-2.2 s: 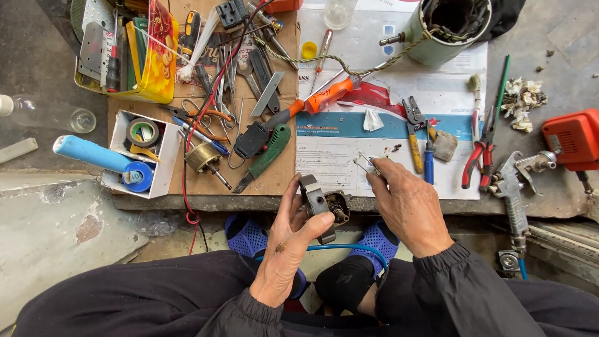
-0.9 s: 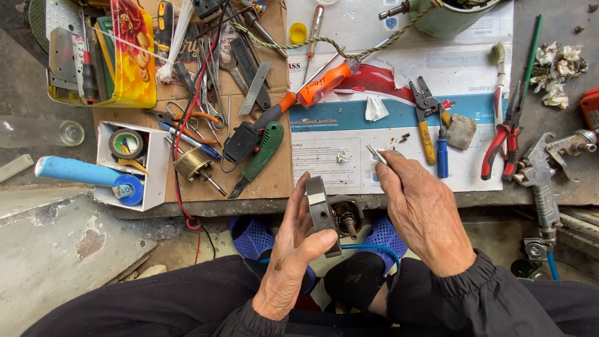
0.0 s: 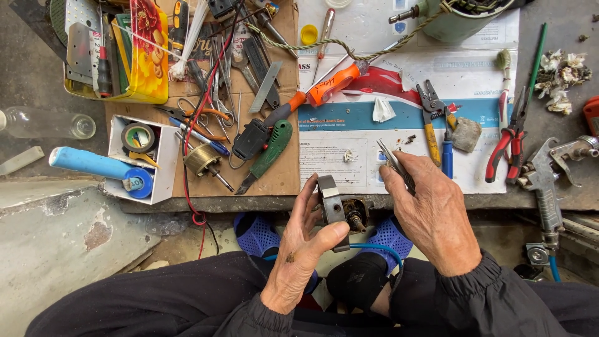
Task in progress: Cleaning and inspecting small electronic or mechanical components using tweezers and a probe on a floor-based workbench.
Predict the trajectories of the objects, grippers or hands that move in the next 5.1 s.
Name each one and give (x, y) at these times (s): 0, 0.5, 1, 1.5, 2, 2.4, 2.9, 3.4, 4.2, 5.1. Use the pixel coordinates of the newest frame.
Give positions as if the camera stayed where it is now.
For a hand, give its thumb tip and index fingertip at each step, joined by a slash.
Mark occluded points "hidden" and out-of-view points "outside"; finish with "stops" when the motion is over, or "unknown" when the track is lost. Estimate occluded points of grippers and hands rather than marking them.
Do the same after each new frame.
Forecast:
round spoked metal motor end housing: (338, 213) (324, 210) (321, 213) (311, 210) (306, 198) (310, 191) (312, 185) (312, 186) (306, 201) (317, 235)
steel tweezers: (392, 162) (386, 152) (383, 156) (404, 144) (426, 123) (439, 75) (436, 54) (439, 54) (363, 214) (364, 272)
small white tissue piece: (411, 79) (411, 79) (411, 79) (411, 79) (411, 79) (411, 79) (411, 79) (411, 79) (339, 206) (345, 263)
left hand: (339, 230)/(318, 175) (356, 238)/(301, 176) (346, 238)/(307, 176) (339, 233)/(283, 178) (316, 211)/(281, 175) (317, 204)/(284, 172) (319, 197)/(286, 169) (321, 199)/(288, 169) (332, 235)/(282, 172) (343, 270)/(298, 192)
right hand: (387, 173)/(395, 158) (390, 170)/(390, 161) (393, 171)/(390, 163) (415, 156)/(413, 154) (431, 135)/(439, 131) (438, 88)/(446, 87) (445, 61)/(452, 61) (454, 51)/(451, 51) (387, 233)/(378, 217) (386, 293)/(385, 280)

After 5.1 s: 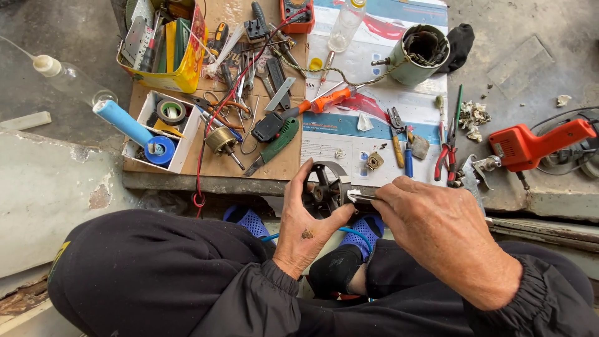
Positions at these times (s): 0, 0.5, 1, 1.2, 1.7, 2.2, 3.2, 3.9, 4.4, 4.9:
steel tweezers: (367, 198) (374, 196) (372, 195) (371, 197) (365, 201) (365, 199) (371, 210) (367, 209) (359, 202) (369, 204)
small white tissue piece: (353, 196) (352, 195) (352, 194) (351, 195) (351, 198) (353, 197) (358, 205) (357, 206) (348, 201) (363, 202)
left hand: (347, 211)/(310, 162) (347, 211)/(311, 162) (347, 211)/(311, 161) (346, 210)/(311, 162) (348, 213)/(310, 161) (348, 214)/(310, 159) (353, 219)/(313, 159) (353, 219)/(314, 162) (348, 214)/(305, 166) (356, 216)/(319, 147)
right hand: (383, 207)/(381, 201) (384, 207)/(388, 200) (383, 207)/(389, 200) (385, 207)/(387, 202) (381, 208)/(380, 205) (383, 210)/(382, 203) (380, 218)/(378, 221) (377, 210)/(377, 226) (376, 200)/(371, 207) (378, 213)/(374, 219)

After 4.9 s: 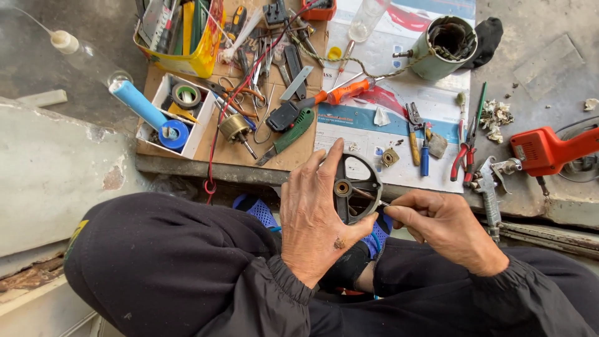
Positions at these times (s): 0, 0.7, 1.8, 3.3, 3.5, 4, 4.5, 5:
round spoked metal motor end housing: (352, 188) (571, 105) hidden (391, 109) (378, 117) (330, 124) (288, 161) (293, 165)
steel tweezers: (386, 204) (567, 162) outside (439, 143) (426, 140) (399, 137) (360, 148) (354, 158)
small white tissue piece: (379, 202) hidden hidden (434, 137) (423, 136) (395, 131) (356, 143) (350, 154)
left hand: (372, 215)/(339, 144) (540, 169)/outside unknown
right hand: (394, 214)/(390, 220) (562, 177)/(586, 164) outside (446, 160)/(454, 145) (434, 151)/(446, 150) (402, 143)/(397, 152) (362, 153)/(359, 157) (358, 163)/(353, 168)

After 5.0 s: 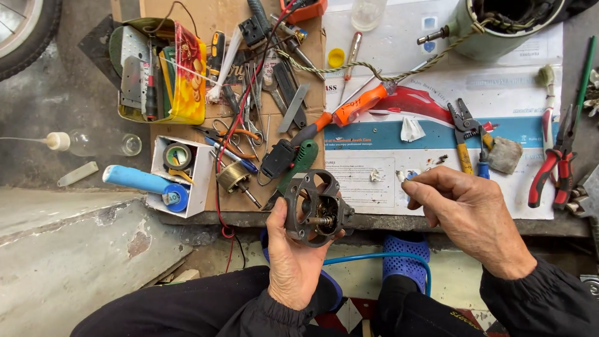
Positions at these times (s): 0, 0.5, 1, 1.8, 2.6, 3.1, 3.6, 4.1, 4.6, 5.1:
round spoked metal motor end housing: (316, 208) (325, 209) (328, 212) (327, 216) (334, 219) (335, 220) (331, 221) (351, 215) (345, 223) (339, 220)
steel tweezers: (407, 182) (397, 188) (394, 194) (418, 222) (418, 231) (418, 231) (417, 233) (429, 206) (422, 182) (419, 173)
small white tissue piece: (401, 175) (390, 180) (387, 188) (386, 191) (389, 197) (388, 197) (388, 200) (410, 176) (416, 159) (413, 159)
left hand: (280, 203)/(306, 182) (291, 206)/(315, 187) (295, 209)/(319, 197) (291, 208)/(321, 190) (298, 214)/(328, 200) (300, 215)/(326, 207) (297, 217)/(324, 207) (344, 238)/(326, 183) (377, 249)/(307, 184) (373, 246)/(307, 181)
right hand: (411, 191)/(406, 195) (402, 196)/(398, 202) (399, 199)/(396, 207) (401, 199)/(393, 206) (403, 207)/(395, 213) (401, 208)/(393, 215) (400, 211)/(392, 217) (417, 194)/(411, 199) (417, 179)/(417, 185) (415, 182)/(421, 179)

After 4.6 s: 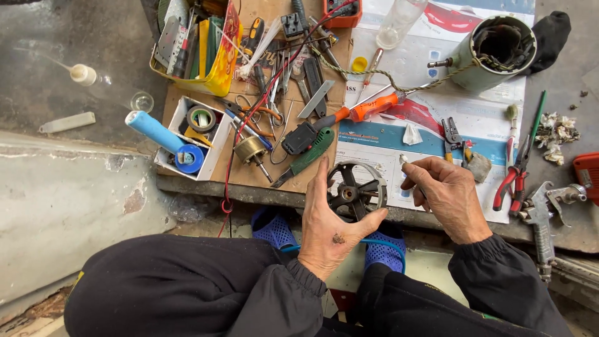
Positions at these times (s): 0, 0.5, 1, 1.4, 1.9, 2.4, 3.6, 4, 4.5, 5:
round spoked metal motor end housing: (355, 192) (347, 192) (328, 185) (336, 189) (320, 199) (319, 200) (343, 199) (337, 193) stops
steel tweezers: (411, 172) (409, 166) (420, 172) (414, 176) (419, 176) (443, 182) (455, 187) (470, 182) (429, 172) (418, 169)
left hand: (380, 215)/(325, 157) (378, 211)/(319, 160) (313, 178)/(319, 167) (307, 177)/(328, 172) (287, 197)/(321, 178) (286, 199)/(318, 179) (312, 188)/(335, 179) (305, 184)/(322, 183) (309, 182)/(332, 174) (308, 184)/(332, 176)
right hand: (409, 169)/(406, 175) (405, 173)/(408, 173) (418, 181)/(422, 167) (414, 189)/(405, 169) (422, 194)/(419, 146) (431, 177)/(429, 158) (443, 193)/(431, 188) (440, 181)/(435, 169) (403, 176)/(407, 163) (395, 173)/(400, 162)

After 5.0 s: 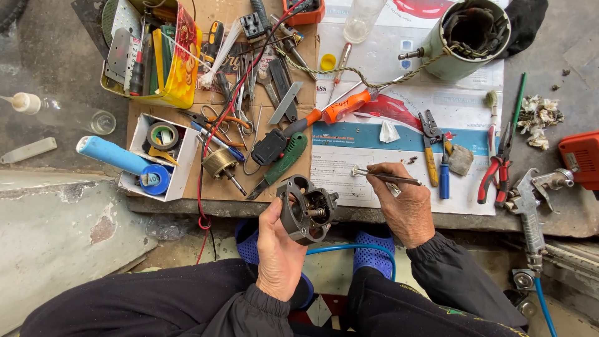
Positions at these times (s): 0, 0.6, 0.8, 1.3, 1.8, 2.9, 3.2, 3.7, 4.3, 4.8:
round spoked metal motor end housing: (306, 209) (307, 210) (309, 209) (316, 211) (317, 212) stops
steel tweezers: (390, 177) (390, 179) (424, 174) (395, 211) (380, 210) (386, 203) (390, 206) (379, 216) (387, 213) (389, 214)
small grease-stained tissue wad: (356, 171) (359, 170) (365, 167) (331, 205) (330, 210) (332, 212) (334, 211) (334, 213) (331, 215) (328, 217)
left hand: (274, 204)/(301, 193) (273, 207)/(301, 188) (276, 208)/(303, 191) (285, 212)/(312, 197) (293, 217)/(311, 188) (300, 222)/(313, 181) stops
right hand: (368, 183)/(372, 170) (370, 181)/(373, 170) (389, 181)/(396, 166) (360, 223)/(354, 209) (350, 222)/(347, 212) (353, 220)/(350, 207) (354, 221)/(353, 207) (352, 226)/(350, 215) (355, 228)/(351, 216) (356, 230)/(355, 215)

